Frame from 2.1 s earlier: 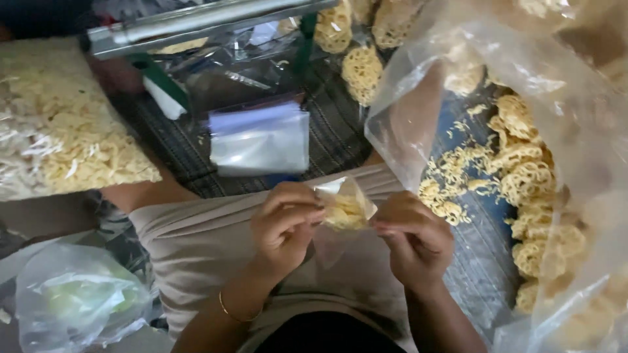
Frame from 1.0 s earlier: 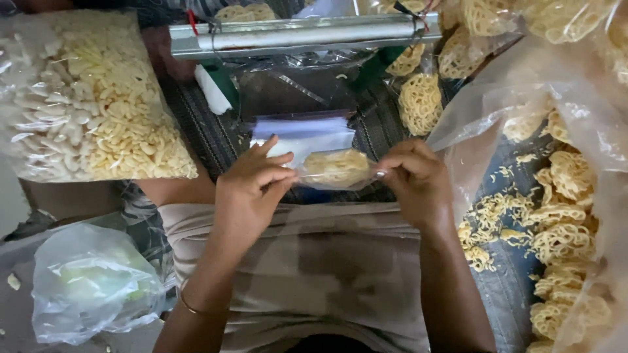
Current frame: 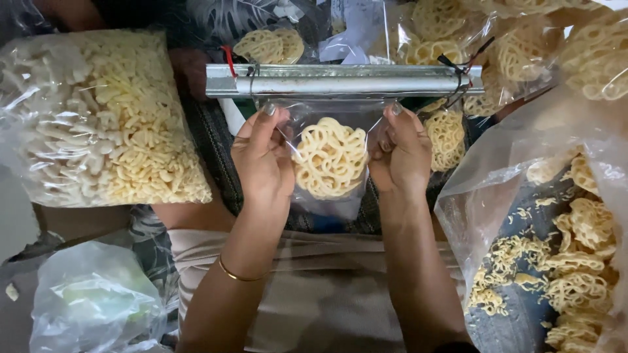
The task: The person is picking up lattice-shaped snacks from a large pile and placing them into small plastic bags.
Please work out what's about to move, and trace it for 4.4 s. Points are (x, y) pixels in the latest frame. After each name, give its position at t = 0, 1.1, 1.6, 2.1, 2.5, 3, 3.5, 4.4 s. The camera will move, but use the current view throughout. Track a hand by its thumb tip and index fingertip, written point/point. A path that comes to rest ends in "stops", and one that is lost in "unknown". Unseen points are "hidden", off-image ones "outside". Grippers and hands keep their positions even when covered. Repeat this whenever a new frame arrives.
small clear bag with a round lattice snack: (330, 157) (326, 172) (354, 311) hidden hidden hidden hidden hidden
small clear bag with an oval lattice snack: hidden hidden hidden (586, 276) outside outside outside (443, 344)
left hand: (275, 110)/(276, 112) (268, 155)/(263, 159) (313, 310)/(297, 269) (370, 292)/(360, 219) outside outside outside outside
right hand: (390, 110)/(389, 123) (402, 139)/(416, 139) (369, 339)/(425, 227) (576, 274)/(624, 245) outside outside outside (489, 342)/(499, 343)

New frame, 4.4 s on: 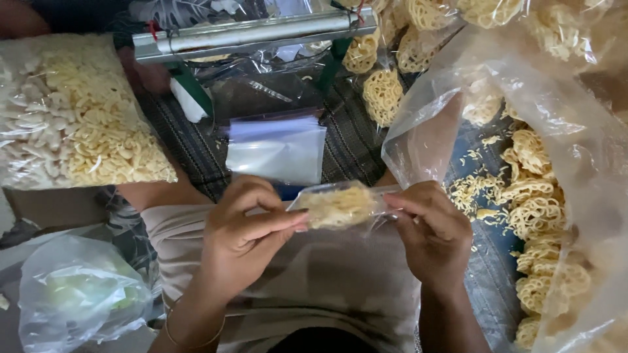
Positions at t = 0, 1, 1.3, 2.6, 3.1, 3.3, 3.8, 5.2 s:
small clear bag with an oval lattice snack: (339, 207) (266, 131) (266, 117) (266, 110) (264, 114) (256, 122) (228, 216) (333, 254)
left hand: (304, 220)/(303, 211) (203, 84)/(205, 88) (202, 70)/(206, 74) (202, 64)/(209, 68) (194, 70)/(198, 73) (181, 78)/(184, 82) (233, 204)/(223, 177) (340, 281)/(329, 231)
right hand: (388, 209)/(387, 200) (303, 74)/(303, 81) (301, 58)/(302, 67) (295, 44)/(296, 55) (289, 48)/(291, 59) (287, 61)/(289, 67) (259, 192)/(249, 190) (394, 302)/(375, 221)

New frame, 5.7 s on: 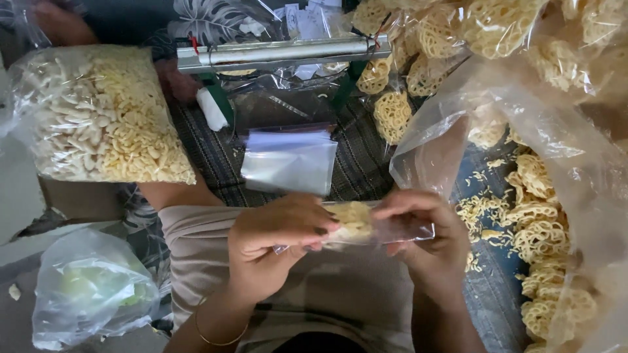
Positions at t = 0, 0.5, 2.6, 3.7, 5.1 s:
small clear bag with an oval lattice snack: (351, 224) (359, 224) (365, 240) (340, 229) (301, 121)
left hand: (315, 238)/(319, 227) (336, 235)/(340, 231) (361, 309)/(352, 298) (309, 233)/(305, 211) (248, 86)/(248, 87)
right hand: (385, 241)/(401, 202) (388, 236)/(390, 237) (405, 282)/(411, 283) (385, 221)/(387, 203) (331, 71)/(332, 75)

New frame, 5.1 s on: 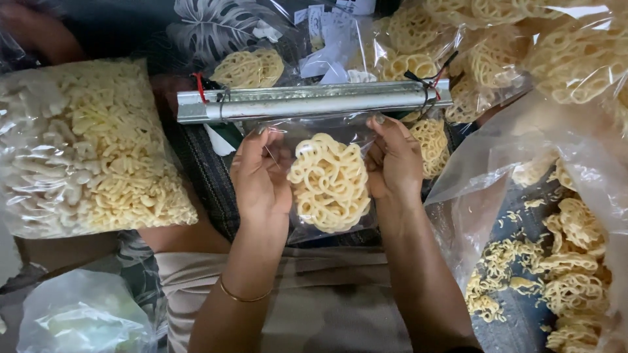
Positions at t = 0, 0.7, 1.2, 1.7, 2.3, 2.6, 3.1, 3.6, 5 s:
small clear bag with an oval lattice snack: (330, 181) (327, 178) (328, 178) (341, 179) (354, 302) outside outside outside outside
left hand: (265, 135)/(265, 136) (263, 130)/(265, 130) (263, 131)/(265, 131) (280, 132)/(281, 132) (315, 288)/(311, 290) outside outside outside outside
right hand: (373, 121)/(373, 125) (375, 118)/(373, 123) (376, 117)/(373, 122) (388, 119)/(387, 122) (438, 265)/(465, 224) outside outside outside/(487, 342) outside

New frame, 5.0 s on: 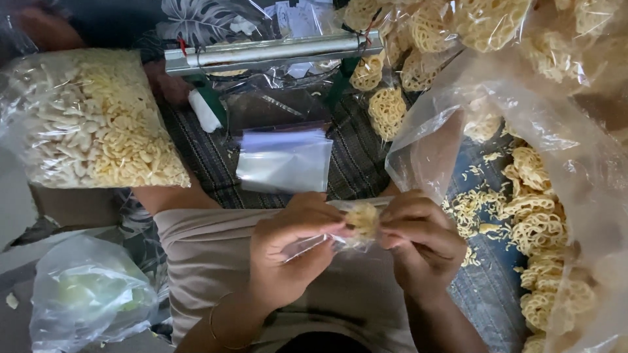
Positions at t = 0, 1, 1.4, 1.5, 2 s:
small clear bag with an oval lattice snack: (360, 224) (345, 227) (342, 231) (344, 241) (344, 235)
left hand: (335, 237)/(340, 224) (338, 307)/(340, 304) (351, 319)/(339, 313) (336, 311)/(333, 325) (313, 226)/(308, 197)
right hand: (387, 235)/(385, 230) (461, 256)/(446, 256) (441, 231)/(444, 251) (407, 228)/(404, 242) (408, 218)/(399, 217)

